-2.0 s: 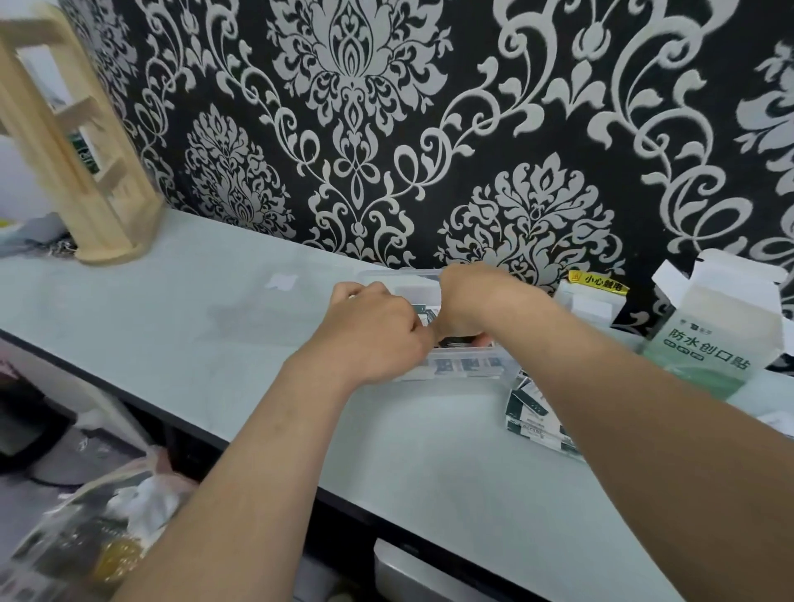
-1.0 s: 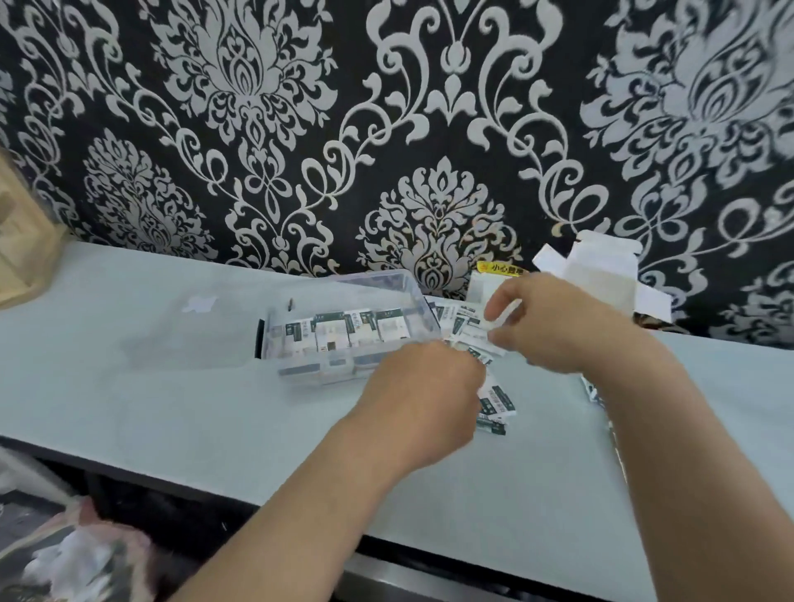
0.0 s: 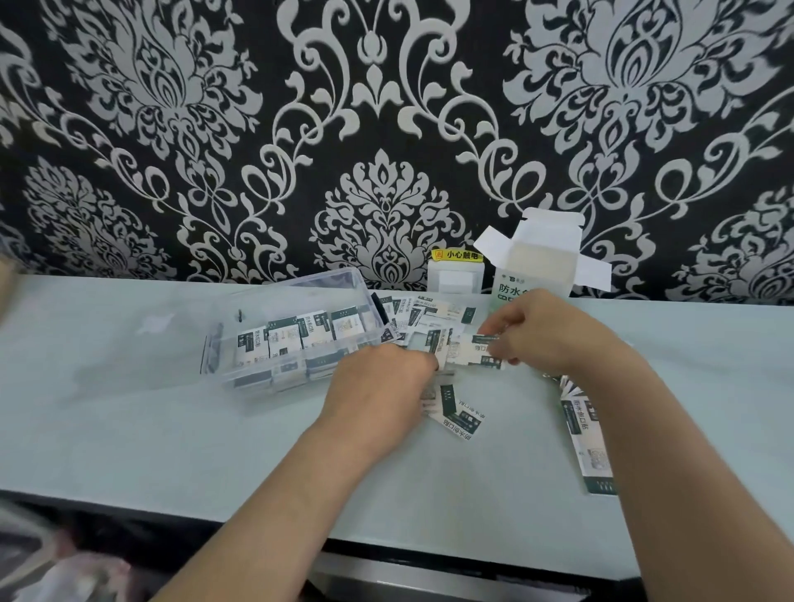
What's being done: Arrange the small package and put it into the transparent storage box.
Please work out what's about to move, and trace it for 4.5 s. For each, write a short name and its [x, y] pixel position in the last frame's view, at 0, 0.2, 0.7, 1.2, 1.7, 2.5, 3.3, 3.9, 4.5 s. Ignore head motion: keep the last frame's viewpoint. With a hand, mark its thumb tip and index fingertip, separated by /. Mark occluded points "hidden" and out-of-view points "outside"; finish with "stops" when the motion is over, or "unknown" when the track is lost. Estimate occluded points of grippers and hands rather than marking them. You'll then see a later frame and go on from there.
stack of green-and-white bandage packets: [459, 349] [478, 342] [463, 294] [443, 304] [425, 302] [412, 301] [335, 276] [344, 312] [351, 326]
left hand: [407, 367]/[434, 357] [407, 352]/[434, 336] [443, 327]/[450, 318] [449, 324]/[447, 319] [417, 315]/[437, 265] [445, 339]/[425, 263] [341, 271]/[342, 266] [341, 306]/[331, 311] [362, 308]/[350, 334]
right hand: [490, 346]/[475, 336] [516, 323]/[500, 325] [470, 273]/[440, 307] [454, 319]/[450, 302] [429, 255]/[409, 277] [405, 330]/[398, 336] [358, 296]/[348, 293] [403, 303]/[389, 297] [394, 290]/[377, 304]

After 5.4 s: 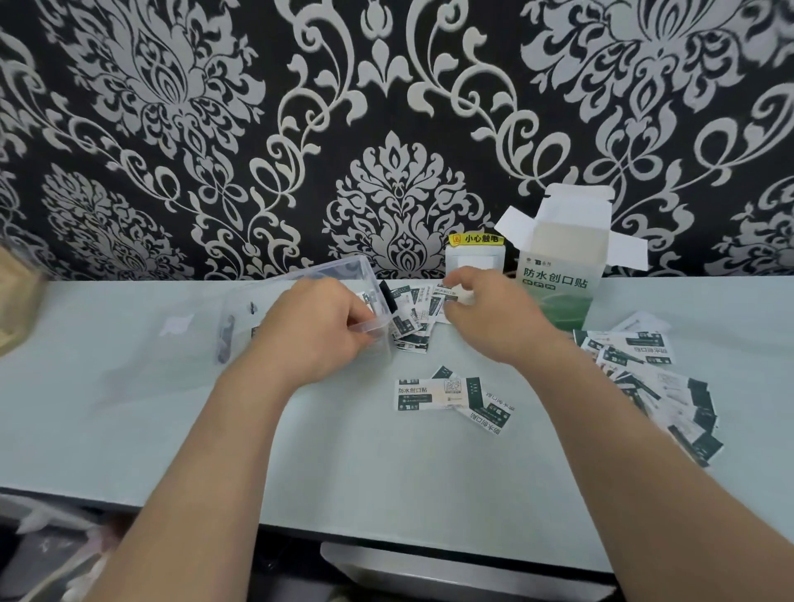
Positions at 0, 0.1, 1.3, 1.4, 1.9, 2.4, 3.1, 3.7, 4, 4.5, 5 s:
stack of green-and-white bandage packets: [368, 307] [354, 306] [343, 310] stops
stack of green-and-white bandage packets: [422, 310] [422, 310] [489, 328] [495, 317] [505, 317] [510, 307] [464, 317] [463, 329] [464, 318] [461, 318] [457, 299]
left hand: [370, 330]/[375, 336] [357, 330]/[367, 335] [442, 368]/[455, 345] [442, 367]/[459, 347] [463, 343]/[455, 355] [458, 323]/[469, 325] [468, 316]/[466, 266] [477, 324]/[482, 271] [473, 315]/[468, 302] [470, 320]/[451, 313] [490, 310]/[467, 276]
right hand: [447, 294]/[441, 273] [425, 300]/[426, 269] [505, 337]/[481, 320] [505, 323]/[487, 305] [516, 307]/[502, 322] [522, 309]/[511, 305] [450, 313]/[428, 325] [452, 302]/[448, 335] [469, 294]/[462, 310] [472, 286]/[468, 295] [466, 283]/[466, 300]

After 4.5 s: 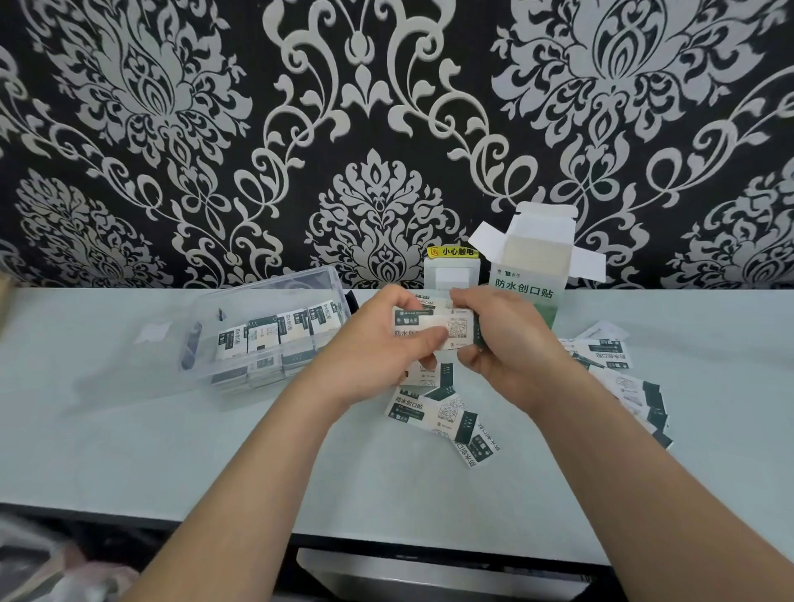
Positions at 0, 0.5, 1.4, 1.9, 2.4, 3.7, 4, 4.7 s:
stack of green-and-white bandage packets: [437, 325] [433, 307] [396, 351] [383, 341] [336, 331] [227, 342] [237, 339] [262, 333]
stack of green-and-white bandage packets: hidden hidden hidden hidden hidden hidden [362, 362] [418, 340]
left hand: [445, 327]/[427, 320] [462, 316]/[442, 285] [392, 274]/[400, 312] [422, 383]/[407, 296] [371, 366]/[355, 311] [192, 323]/[213, 315] [215, 297]/[245, 297] [454, 425]/[474, 385]
right hand: [447, 295]/[443, 303] [442, 293]/[442, 308] [382, 346]/[373, 362] [375, 330]/[358, 344] [321, 319]/[304, 325] [248, 323]/[242, 327] [304, 263]/[281, 265] [428, 322]/[407, 313]

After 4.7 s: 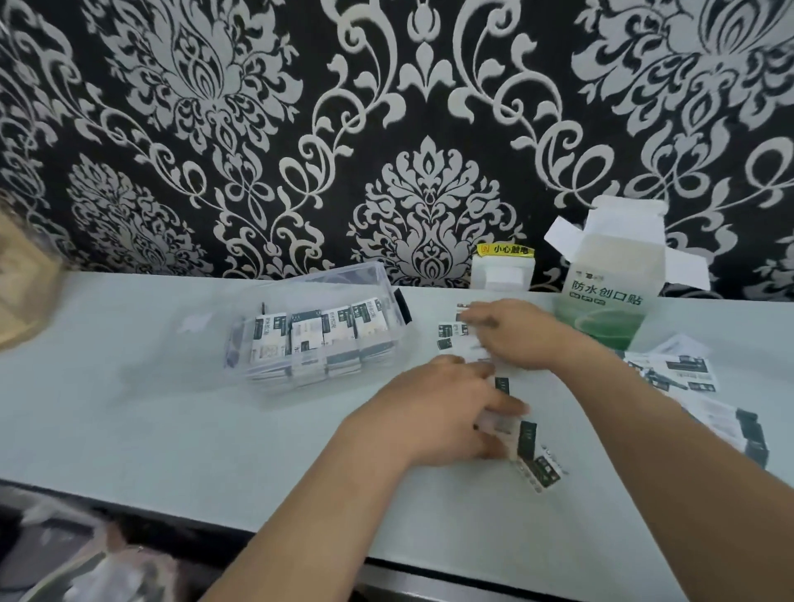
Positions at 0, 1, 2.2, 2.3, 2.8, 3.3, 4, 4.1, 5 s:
stack of green-and-white bandage packets: [469, 345] [478, 391] [514, 347] [520, 345] [507, 342] [501, 341] [502, 333] [513, 332] [505, 382]
left hand: [512, 444]/[533, 398] [466, 395]/[473, 367] [472, 336]/[508, 322] [472, 336]/[513, 317] [470, 523]/[472, 376] [466, 441]/[468, 347] [469, 426]/[469, 363] [470, 427]/[475, 385] [489, 368]/[482, 362]
right hand: [477, 325]/[452, 314] [485, 409]/[482, 383] [504, 337]/[491, 359] [509, 331]/[491, 350] [517, 359]/[499, 361] [515, 358]/[501, 357] [502, 355]/[489, 357] [520, 349]/[510, 352] [500, 382]/[507, 377]

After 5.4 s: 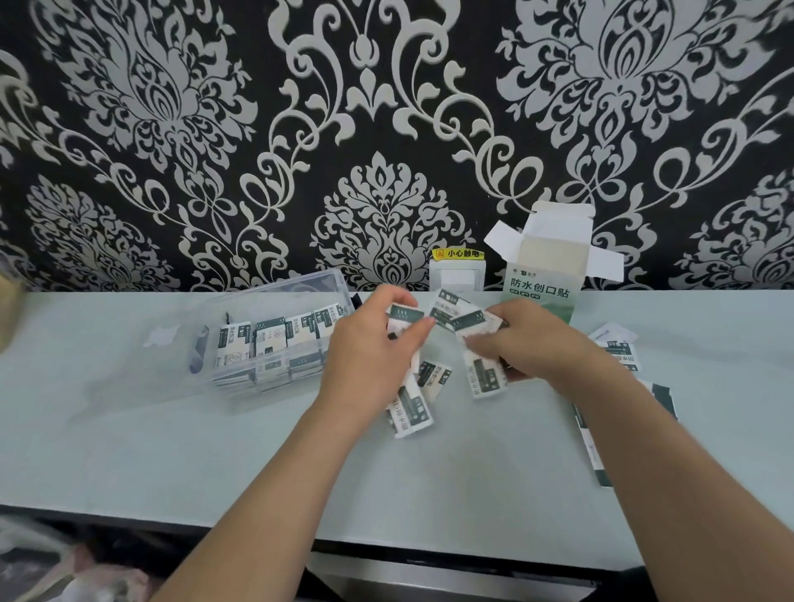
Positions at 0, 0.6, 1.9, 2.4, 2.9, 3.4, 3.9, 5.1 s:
stack of green-and-white bandage packets: [457, 335] [449, 337] [444, 315] [437, 320] [428, 318] [364, 323] [255, 286] [320, 325]
left hand: [435, 313]/[422, 309] [431, 242]/[419, 243] [452, 293]/[447, 297] [419, 286]/[419, 293] [410, 311]/[420, 298] [323, 299]/[341, 289] [265, 288]/[267, 284] [304, 314]/[304, 320]
right hand: [469, 341]/[461, 344] [424, 296]/[401, 320] [455, 294]/[448, 306] [445, 301]/[450, 311] [446, 271]/[444, 300] [372, 304]/[391, 308] [317, 291]/[328, 296] [379, 298]/[365, 297]

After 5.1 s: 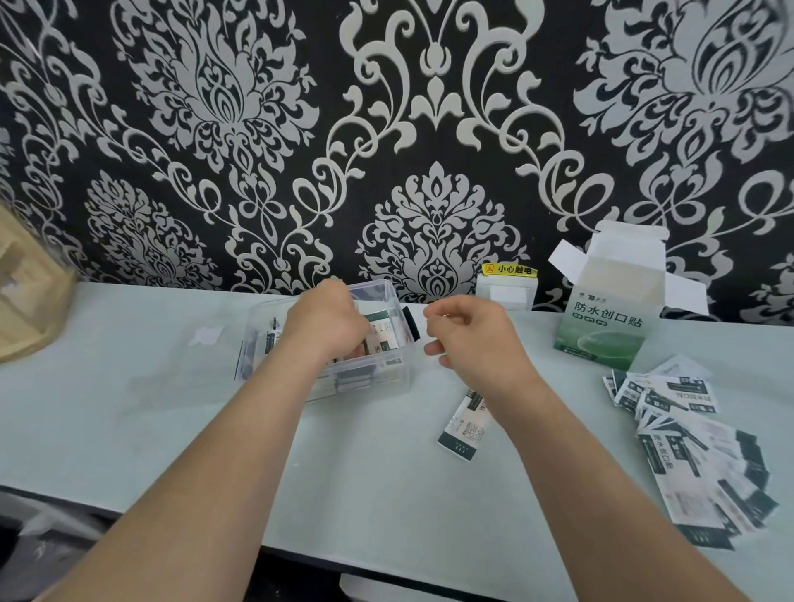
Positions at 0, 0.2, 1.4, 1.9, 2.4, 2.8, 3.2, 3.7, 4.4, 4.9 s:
stack of green-and-white bandage packets: [368, 338] [366, 338] [349, 340] stops
stack of green-and-white bandage packets: [697, 453] [697, 453] [579, 422] [531, 424] [508, 417] [526, 395] [499, 369] [503, 368] [542, 354] [538, 387]
left hand: [352, 325]/[351, 331] [397, 305]/[417, 294] [557, 441]/[576, 386] [487, 396]/[520, 371] [489, 395]/[511, 370] [511, 362]/[514, 343] [479, 295]/[508, 308] [483, 287]/[488, 342] [473, 454]/[506, 382] [487, 444]/[508, 393]
right hand: [435, 315]/[421, 312] [483, 317]/[464, 313] [611, 409]/[606, 388] [541, 430]/[531, 392] [537, 455]/[533, 404] [535, 384]/[541, 390] [494, 343]/[473, 344] [471, 315]/[475, 368] [529, 342]/[516, 352] [531, 379]/[517, 390]

